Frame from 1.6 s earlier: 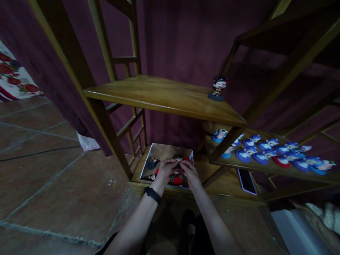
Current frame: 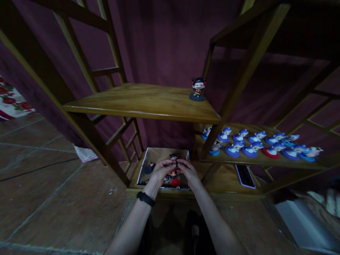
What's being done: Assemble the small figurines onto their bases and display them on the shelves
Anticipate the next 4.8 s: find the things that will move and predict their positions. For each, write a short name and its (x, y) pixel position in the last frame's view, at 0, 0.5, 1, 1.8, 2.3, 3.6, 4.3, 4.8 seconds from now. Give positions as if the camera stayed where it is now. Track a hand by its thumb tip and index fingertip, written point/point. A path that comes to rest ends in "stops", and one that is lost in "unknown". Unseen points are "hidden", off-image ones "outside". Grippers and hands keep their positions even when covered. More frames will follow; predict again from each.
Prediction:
black-haired figurine on dark round base: (174, 161) (176, 163) (177, 164) (176, 165) (173, 171) (169, 170) (149, 173) (168, 184)
left hand: (177, 166)/(174, 162) (177, 167)/(176, 163) (176, 169)/(177, 166) (176, 170)/(174, 160) (178, 180)/(175, 171) (175, 177)/(173, 171) (157, 176)/(150, 173) (173, 191)/(163, 181)
right hand: (178, 164)/(177, 161) (180, 164)/(179, 163) (180, 168)/(179, 157) (178, 167)/(176, 165) (176, 174)/(173, 170) (173, 173)/(174, 170) (189, 165)/(190, 162) (173, 186)/(173, 182)

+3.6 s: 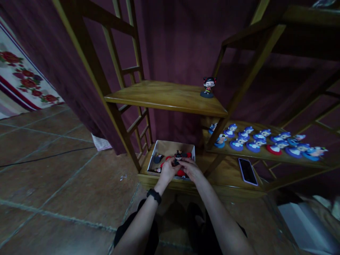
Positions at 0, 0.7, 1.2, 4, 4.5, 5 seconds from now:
black-haired figurine on dark round base: (177, 159) (159, 160) (175, 171) (215, 94) stops
left hand: (182, 165)/(180, 161) (166, 163)/(160, 160) (180, 177)/(171, 168) (222, 106)/(208, 87) (223, 104)/(210, 78) (172, 156)/(170, 152)
right hand: (180, 162)/(181, 159) (195, 156)/(196, 154) (180, 172)/(180, 169) (198, 175)/(196, 173) (194, 174)/(193, 171) (190, 167)/(190, 166)

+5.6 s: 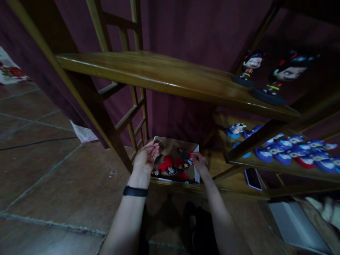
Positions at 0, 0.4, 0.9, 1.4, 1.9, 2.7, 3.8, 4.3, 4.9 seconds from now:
small white-headed figurine: (171, 171) (171, 171) (181, 160) (184, 157) (186, 156) (186, 153) (182, 156) (175, 157) (181, 158)
left hand: (155, 149)/(154, 143) (152, 147)/(152, 142) (167, 156)/(169, 154) (168, 166)/(170, 159) (177, 160)/(176, 157) unknown
right hand: (193, 157)/(190, 155) (181, 163)/(179, 162) (178, 164)/(179, 163) (185, 154)/(186, 155) (187, 154)/(189, 154) (185, 155)/(185, 153) (182, 159)/(180, 155) (182, 158)/(181, 154) (184, 157)/(184, 154)

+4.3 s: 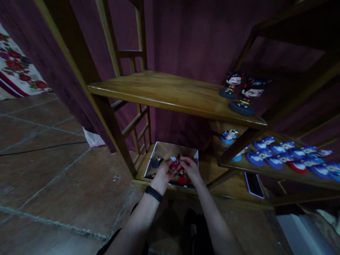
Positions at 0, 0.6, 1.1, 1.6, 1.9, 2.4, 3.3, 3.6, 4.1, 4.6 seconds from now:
small white-headed figurine: (174, 161) (180, 162) (178, 162) (182, 161) (181, 161) (179, 157) (183, 158) (184, 158) (183, 159) (180, 156)
left hand: (173, 160)/(173, 158) (179, 162)/(178, 159) (176, 161)/(176, 160) (180, 162)/(180, 159) (181, 164)/(179, 161) (179, 160)/(178, 159) (185, 167)/(184, 159) (183, 166)/(182, 159) (180, 167)/(182, 159) (179, 165)/(182, 158)

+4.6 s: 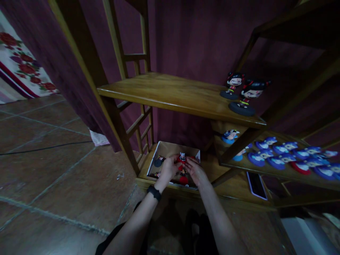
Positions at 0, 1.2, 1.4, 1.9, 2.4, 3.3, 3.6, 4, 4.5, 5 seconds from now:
small white-headed figurine: (182, 156) (182, 157) (183, 158) (185, 158) (189, 163) (191, 165) (191, 165) (190, 165) (181, 158) (182, 159)
left hand: (181, 164)/(184, 158) (182, 166)/(182, 158) (182, 167)/(183, 159) (182, 167)/(183, 159) (181, 168)/(187, 159) (184, 169)/(188, 161) (183, 169)/(187, 161) (182, 171)/(187, 164) (183, 166)/(180, 160) (185, 167)/(182, 161)
right hand: (187, 161)/(187, 159) (185, 162)/(186, 160) (184, 162)/(185, 160) (185, 163)/(186, 160) (188, 165)/(189, 160) (189, 167)/(190, 164) (188, 167)/(189, 165) (187, 168)/(188, 166) (185, 164)/(186, 161) (185, 164)/(187, 162)

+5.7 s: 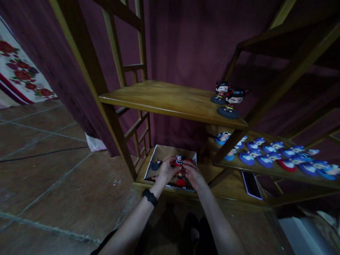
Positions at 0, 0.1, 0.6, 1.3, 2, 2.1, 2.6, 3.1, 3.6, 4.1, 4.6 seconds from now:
small white-headed figurine: (179, 160) (179, 160) (177, 160) (179, 163) (180, 198) (182, 207) (195, 246) (194, 254) (199, 226) (211, 221) (218, 227)
red round base: (178, 165) (178, 165) (177, 166) (178, 169) (178, 207) (181, 218) outside outside (195, 243) (208, 239) hidden
left hand: (182, 168)/(179, 160) (182, 168)/(178, 159) (181, 168)/(175, 162) (184, 172)/(178, 165) (185, 214)/(179, 199) (187, 224)/(182, 207) outside/(192, 254) outside/(191, 248) (200, 248)/(196, 223) (210, 254)/(207, 223) outside/(216, 224)
right hand: (183, 165)/(183, 163) (183, 165)/(183, 162) (184, 164)/(183, 162) (186, 166)/(184, 162) (194, 212)/(188, 199) (196, 221)/(189, 205) outside/(196, 245) outside (211, 253)/(208, 231) (218, 249)/(215, 230) (222, 242)/(221, 228)

